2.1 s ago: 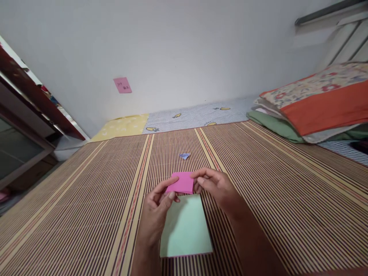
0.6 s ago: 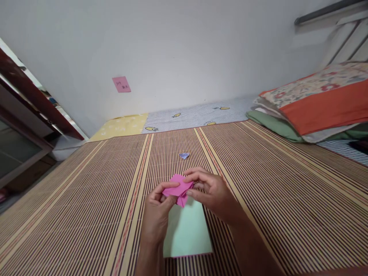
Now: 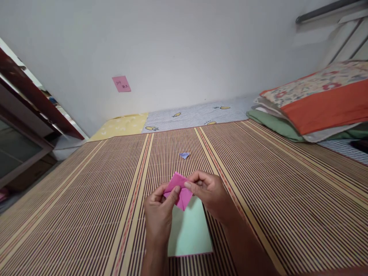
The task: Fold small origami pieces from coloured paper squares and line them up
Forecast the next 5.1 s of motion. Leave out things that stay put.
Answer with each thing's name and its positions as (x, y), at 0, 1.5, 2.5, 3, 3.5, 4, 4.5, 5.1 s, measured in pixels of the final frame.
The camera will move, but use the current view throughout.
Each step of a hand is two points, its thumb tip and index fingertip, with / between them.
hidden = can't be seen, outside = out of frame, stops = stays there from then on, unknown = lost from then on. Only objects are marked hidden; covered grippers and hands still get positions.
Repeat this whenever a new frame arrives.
pink origami paper: (180, 191) (182, 189) (187, 194) (186, 193) (190, 195) (193, 189) (193, 193) (193, 195)
left hand: (183, 188)/(179, 187) (179, 186)/(176, 191) (185, 186)/(183, 187) (182, 185)/(179, 186) (187, 186)/(187, 186) (191, 187)/(190, 193) (198, 192)/(194, 191) (195, 193)/(195, 191)
right hand: (185, 183)/(189, 189) (188, 181)/(193, 188) (191, 184)/(197, 191) (194, 180)/(198, 176) (187, 187)/(193, 194) (192, 181)/(197, 188) (192, 184)/(197, 191) (200, 178)/(203, 185)

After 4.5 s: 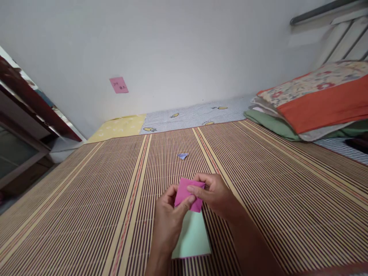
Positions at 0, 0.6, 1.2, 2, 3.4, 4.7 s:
pink origami paper: (189, 195) (189, 197) (181, 188) (178, 184) (181, 180) (181, 187)
left hand: (194, 194)/(191, 192) (191, 195)/(191, 192) (184, 190)/(180, 189) (179, 187)/(174, 183) (175, 189)/(172, 189) (186, 187)/(185, 190)
right hand: (188, 186)/(194, 192) (196, 179)/(200, 187) (190, 188)/(194, 188) (189, 186)/(187, 181) (188, 181)/(192, 186) (189, 184)/(193, 190)

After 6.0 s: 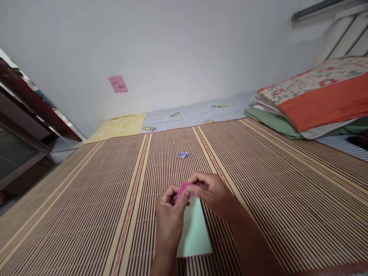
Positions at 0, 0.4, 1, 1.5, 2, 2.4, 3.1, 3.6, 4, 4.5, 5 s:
pink origami paper: (184, 189) (188, 183) (192, 182) (187, 190) (181, 191) (180, 188) (183, 185) (172, 184) (172, 183) (180, 188) (175, 190)
left hand: (188, 187)/(186, 197) (189, 188)/(189, 196) (186, 186)/(189, 199) (194, 189)/(193, 196) (181, 187)/(178, 192) (177, 184)/(176, 183) (179, 186)/(178, 190) (175, 186)/(175, 180) (176, 187)/(174, 175) (175, 192)/(178, 176) (169, 190)/(171, 177)
right hand: (188, 185)/(187, 190) (192, 173)/(194, 180) (193, 173)/(195, 180) (188, 180)/(191, 187) (186, 184)/(185, 185) (182, 191)/(183, 190) (185, 187)/(184, 190) (180, 186)/(176, 191) (177, 186)/(172, 190) (184, 185)/(177, 181) (185, 188)/(177, 188)

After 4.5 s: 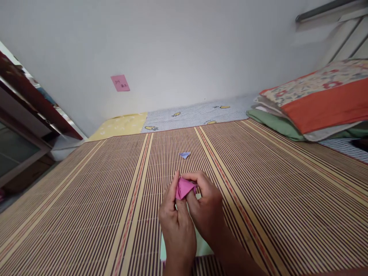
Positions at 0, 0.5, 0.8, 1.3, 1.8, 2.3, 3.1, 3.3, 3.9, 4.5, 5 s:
pink origami paper: (184, 188) (179, 190) (184, 186) (183, 187) (192, 195) (186, 186) (183, 198) (182, 198) (179, 190) (179, 189) (183, 188)
left hand: (180, 192)/(182, 176) (173, 190)/(175, 176) (176, 187)/(176, 175) (187, 186)/(186, 186) (184, 185)/(189, 197) (185, 183)/(178, 176) (177, 188)/(177, 181) (177, 188)/(179, 180) (158, 183)/(171, 177) (174, 184)/(171, 176) (182, 186)/(176, 180)
right hand: (189, 185)/(182, 181) (189, 188)/(182, 188) (194, 184)/(184, 185) (189, 180)/(185, 184) (191, 181)/(190, 185) (192, 179)/(190, 171) (193, 197)/(180, 192) (191, 196)/(183, 194) (198, 187)/(196, 192) (189, 189)/(187, 178) (185, 185)/(186, 178)

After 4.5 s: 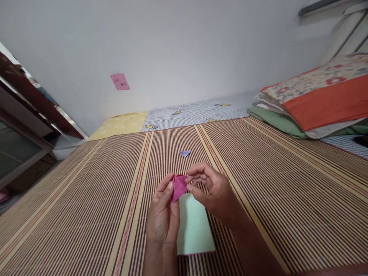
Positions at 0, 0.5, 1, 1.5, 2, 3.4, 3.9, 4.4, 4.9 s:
pink origami paper: (179, 187) (183, 186) (184, 192) (194, 193) (190, 196) (183, 188) (180, 190) (187, 183) (185, 187)
left hand: (174, 182)/(171, 174) (181, 184)/(176, 178) (185, 185)/(183, 189) (198, 193)/(195, 199) (198, 192)/(200, 206) (175, 182)/(176, 188) (175, 181)/(176, 192) (185, 184)/(179, 181) (181, 184)/(180, 181)
right hand: (188, 186)/(187, 176) (184, 183)/(186, 176) (186, 183)/(183, 186) (192, 176)/(193, 184) (187, 183)/(190, 188) (184, 191)/(184, 197) (182, 193)/(186, 200) (188, 176)/(191, 186) (186, 181)/(188, 190)

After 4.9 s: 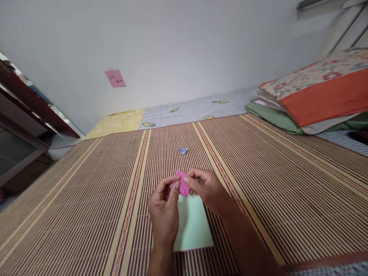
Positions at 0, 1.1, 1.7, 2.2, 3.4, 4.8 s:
pink origami paper: (182, 184) (193, 190) (179, 179) (180, 180) (187, 188) (186, 183)
left hand: (179, 181)/(177, 179) (185, 193)/(194, 183) (175, 189)/(176, 180) (178, 188)/(180, 183) (181, 185)/(180, 181) (178, 183)/(176, 177)
right hand: (183, 178)/(186, 187) (188, 174)/(186, 184) (190, 184)/(185, 177) (188, 181)/(186, 180) (186, 180)/(185, 182) (187, 182)/(186, 183)

